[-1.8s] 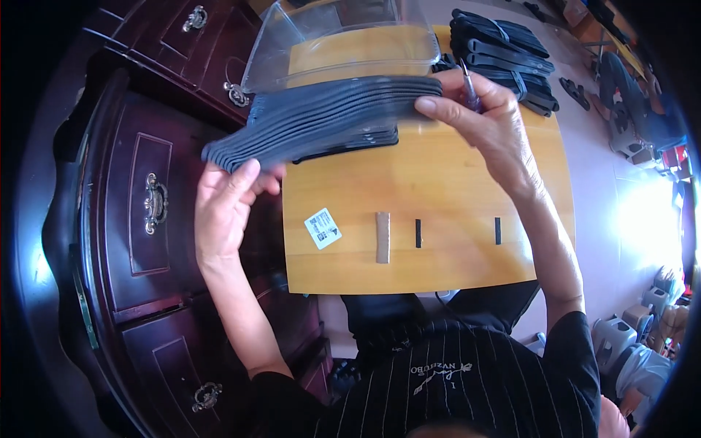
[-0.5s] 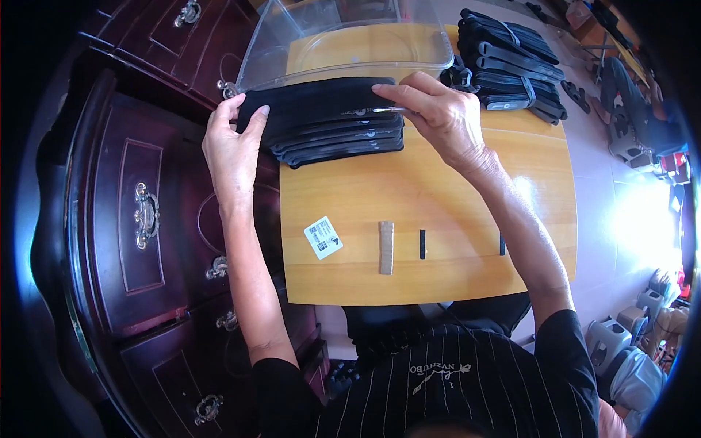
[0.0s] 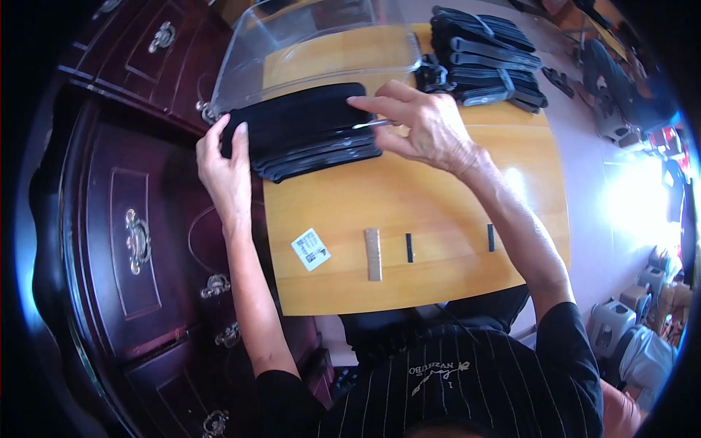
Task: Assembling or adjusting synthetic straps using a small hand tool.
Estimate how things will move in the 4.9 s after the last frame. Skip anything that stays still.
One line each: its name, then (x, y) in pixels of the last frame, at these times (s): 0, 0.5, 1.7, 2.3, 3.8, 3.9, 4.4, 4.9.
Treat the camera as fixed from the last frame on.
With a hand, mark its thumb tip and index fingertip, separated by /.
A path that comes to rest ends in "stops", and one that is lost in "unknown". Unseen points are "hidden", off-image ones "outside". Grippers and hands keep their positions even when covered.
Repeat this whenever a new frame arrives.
small purple-handled screwdriver: (379, 123) (437, 122) (543, 92) (595, 145) (596, 238) (587, 233) (560, 256) (523, 271)
small bunch of logo-printed straps: (495, 53) (495, 53) (528, 70) (599, 124) (595, 224) (587, 217) (570, 271) (531, 260)
left hand: (241, 126)/(227, 117) (212, 142)/(207, 128) (546, 235)/(554, 224) (508, 107)/(523, 79) (546, 152)/(547, 131) (575, 178)/(570, 161) (572, 230)/(565, 224) (525, 226)/(529, 217)
right hand: (370, 130)/(355, 100) (439, 119)/(436, 106) (534, 95)/(540, 85) (590, 127)/(591, 130) (591, 228)/(581, 213) (577, 226)/(571, 212) (558, 259)/(537, 269) (513, 272)/(508, 258)

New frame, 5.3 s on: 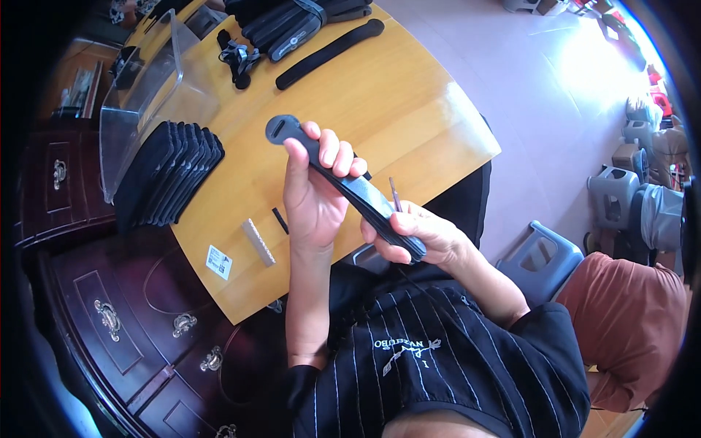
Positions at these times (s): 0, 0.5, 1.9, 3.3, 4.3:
small purple-handled screwdriver: (396, 200) (397, 208) (451, 157) (406, 201) (388, 195)
small bunch of logo-printed straps: (350, 188) (354, 187) (340, 195) (323, 201) (354, 248)
left hand: (283, 143)/(311, 137) (297, 119)/(331, 127) (400, 243)/(388, 225) (369, 190)/(352, 179) (370, 196)/(354, 185)
right hand: (391, 214)/(368, 240) (372, 221)/(373, 230) (423, 154)/(410, 162) (407, 211)/(405, 196) (393, 204)/(384, 180)

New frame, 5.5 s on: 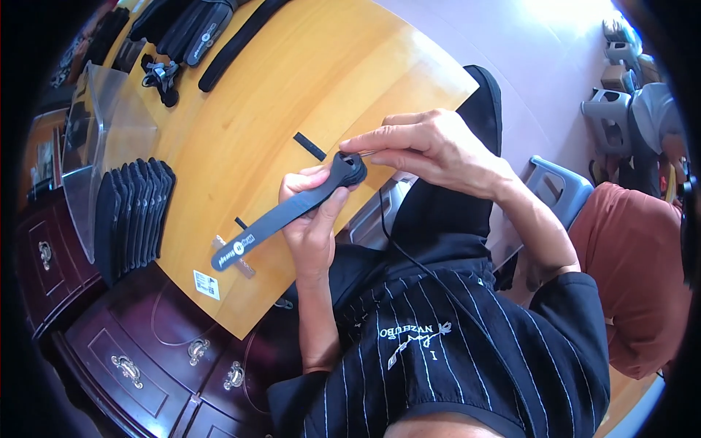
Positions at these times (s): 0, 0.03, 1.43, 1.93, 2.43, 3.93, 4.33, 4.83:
small purple-handled screwdriver: (379, 152) (380, 153) (405, 187) (387, 168) (368, 178) hidden (283, 53) (241, 43)
small bunch of logo-printed straps: (287, 212) (288, 212) (296, 206) (289, 208) (262, 164) (240, 205) (239, 224) (252, 209)
single gray logo-printed strap: hidden hidden hidden hidden (250, 159) (320, 22) (296, 38) (298, 44)
left hand: (345, 189)/(324, 176) (347, 192)/(326, 177) (359, 223)/(353, 196) (376, 236)/(372, 213) (277, 211)/(322, 215) (282, 253)/(309, 231) (292, 253)/(309, 223) (326, 249)/(329, 216)
right hand: (378, 160)/(357, 144) (383, 162)/(358, 148) (393, 241)/(381, 199) (363, 195)/(371, 186) (358, 259)/(317, 177) (277, 72)/(287, 56) (273, 72)/(283, 47) (243, 54)/(237, 35)

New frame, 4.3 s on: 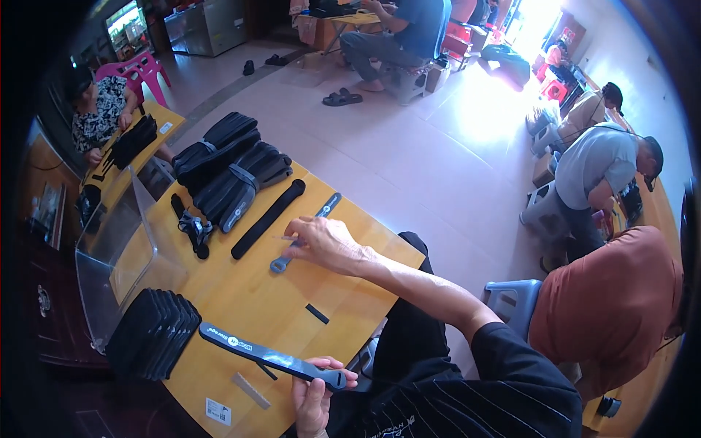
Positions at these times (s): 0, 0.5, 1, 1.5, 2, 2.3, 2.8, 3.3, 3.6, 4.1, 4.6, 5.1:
small purple-handled screwdriver: (295, 240) (264, 225) (287, 279) (325, 350) (323, 353) (323, 355) (310, 347) (263, 339) (229, 342) (193, 346) (205, 346) (210, 344)
small bunch of logo-printed straps: (274, 360) (282, 351) (282, 386) (256, 379) (268, 390) (269, 392) (262, 390) (219, 396) (199, 399) (169, 404) (185, 408) (179, 399)
left hand: (316, 379)/(323, 362) (339, 376)/(337, 357) (342, 382)/(334, 363) (289, 362)/(273, 346) (304, 359)/(276, 349) (303, 359)/(274, 352) (294, 354)/(266, 352) (249, 345)/(223, 344) (219, 350)/(198, 349) (181, 358)/(165, 354) (194, 355)/(174, 357) (191, 355)/(180, 354)
right hand: (288, 255)/(294, 234) (265, 234)/(261, 216) (265, 230)/(265, 215) (331, 353)/(319, 342) (333, 358)/(319, 347) (333, 359)/(318, 348) (324, 352)/(307, 341) (275, 343)/(261, 332) (242, 345)/(227, 334) (203, 349)/(192, 340) (218, 349)/(201, 340) (221, 346)/(204, 336)

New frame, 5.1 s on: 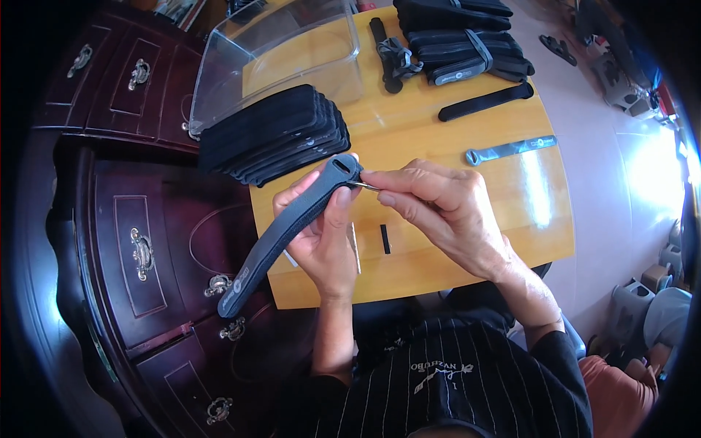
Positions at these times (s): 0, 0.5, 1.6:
small purple-handled screwdriver: (378, 189) (381, 184) (393, 182)
small bunch of logo-printed straps: (283, 230) (286, 236) (344, 259)
left hand: (341, 188)/(321, 178) (348, 186)/(323, 177) (371, 192)/(349, 191)
right hand: (391, 200)/(377, 176) (395, 196)/(380, 171) (407, 195)/(396, 172)

